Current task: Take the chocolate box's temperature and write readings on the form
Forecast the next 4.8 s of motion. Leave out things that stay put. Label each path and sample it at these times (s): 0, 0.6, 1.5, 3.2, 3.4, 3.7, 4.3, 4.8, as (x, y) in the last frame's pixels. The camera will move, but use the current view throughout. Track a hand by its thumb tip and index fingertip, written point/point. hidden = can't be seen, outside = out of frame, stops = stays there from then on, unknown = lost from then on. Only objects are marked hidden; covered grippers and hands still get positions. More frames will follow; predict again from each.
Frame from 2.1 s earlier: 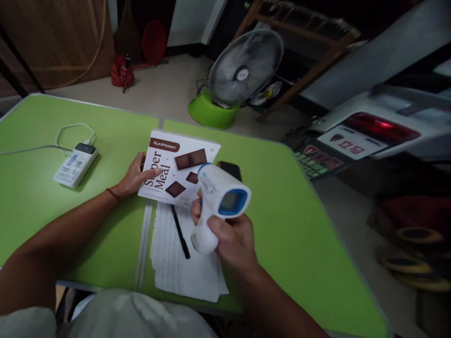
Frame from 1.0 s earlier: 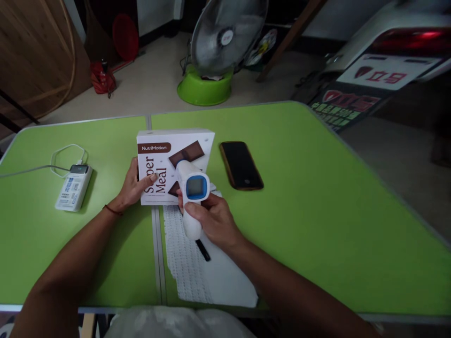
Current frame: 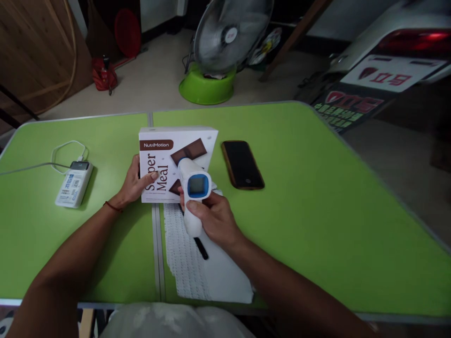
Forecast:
white NutriMotion chocolate box: (175, 164) (172, 154) (187, 155) stops
white and blue infrared thermometer: (195, 191) (190, 200) (221, 191) stops
black pen: (198, 242) (198, 242) (199, 202) (228, 223) (228, 228) (237, 222) (229, 220) (226, 220)
left hand: (157, 174)/(150, 159) (154, 175)/(145, 150) (222, 284)/(249, 297) (189, 239)/(187, 243) (191, 234)/(179, 238) (192, 234)/(184, 228) (199, 253)/(188, 224) (197, 251)/(188, 227)
right hand: (180, 201)/(178, 197) (185, 215)/(183, 207) (200, 211)/(186, 199) (213, 210)/(198, 202) (200, 213)/(192, 210) (199, 213)/(199, 211) (196, 212)/(195, 214) (195, 213)/(194, 214)

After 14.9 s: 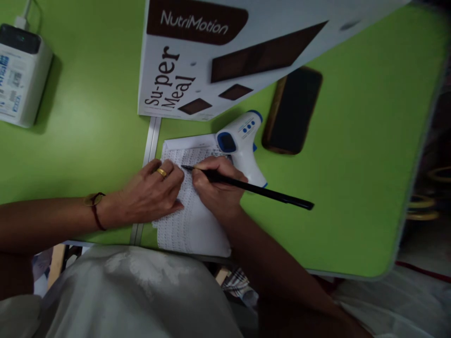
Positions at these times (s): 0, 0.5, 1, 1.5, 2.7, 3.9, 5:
black pen: (248, 187) (248, 187) (250, 186) (252, 187) (248, 190) (252, 190) (215, 191)
left hand: (182, 201)/(176, 178) (183, 201)/(176, 179) (182, 202)/(175, 181) (183, 202)/(176, 180) (183, 203)/(177, 176) (182, 202)/(177, 177) (192, 197)/(182, 179)
right hand: (195, 171)/(196, 176) (195, 172)/(197, 177) (196, 172)/(198, 178) (197, 171)/(200, 178) (194, 173)/(195, 180) (196, 174)/(200, 181) (201, 169)/(186, 161)

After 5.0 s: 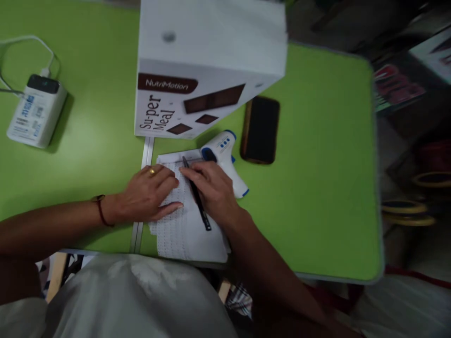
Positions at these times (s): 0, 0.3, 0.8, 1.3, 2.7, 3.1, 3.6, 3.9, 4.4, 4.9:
white NutriMotion chocolate box: (203, 73) (203, 73) (184, 82) (181, 116) (191, 118) (191, 118) (192, 117) (192, 117) (193, 116) (168, 67)
white and blue infrared thermometer: (223, 155) (223, 155) (216, 149) (242, 179) (220, 167) (220, 167) (221, 168) (220, 168) (218, 167) (214, 150)
black pen: (197, 194) (188, 200) stops
left hand: (182, 202)/(173, 187) (154, 141)/(119, 102) (150, 132)/(118, 62) (154, 142)/(134, 95) (158, 150)/(142, 94) (157, 150)/(143, 94) (156, 151)/(137, 89) (156, 151)/(136, 88) (156, 151)/(135, 86) (146, 131)/(108, 66)
right hand: (189, 179)/(176, 172) (192, 177)/(175, 171) (209, 161)/(221, 148) (211, 201)/(206, 178) (195, 186)/(190, 180) (195, 186)/(190, 182) (197, 187)/(191, 181) (195, 187)/(192, 184) (193, 188)/(191, 184) (201, 164)/(208, 156)

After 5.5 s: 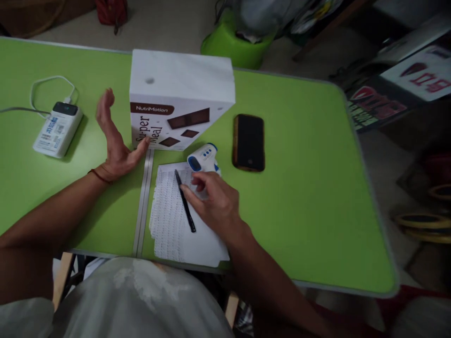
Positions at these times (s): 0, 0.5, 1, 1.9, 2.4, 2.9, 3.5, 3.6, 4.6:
black pen: (185, 201) (201, 191) (212, 197) (214, 191) (215, 194) (214, 192) (218, 193) (217, 193) (214, 194)
left hand: (152, 150)/(111, 98) (177, 270)/(195, 237) (179, 266)/(204, 241) (180, 260)/(200, 231) stops
right hand: (184, 185)/(188, 175) (203, 177)/(190, 168) (191, 180)/(177, 176) (184, 183)/(181, 186) (183, 185)/(181, 187) (184, 184)/(182, 187) (186, 183)/(185, 187) (186, 182)/(185, 186) (183, 186)/(182, 188)

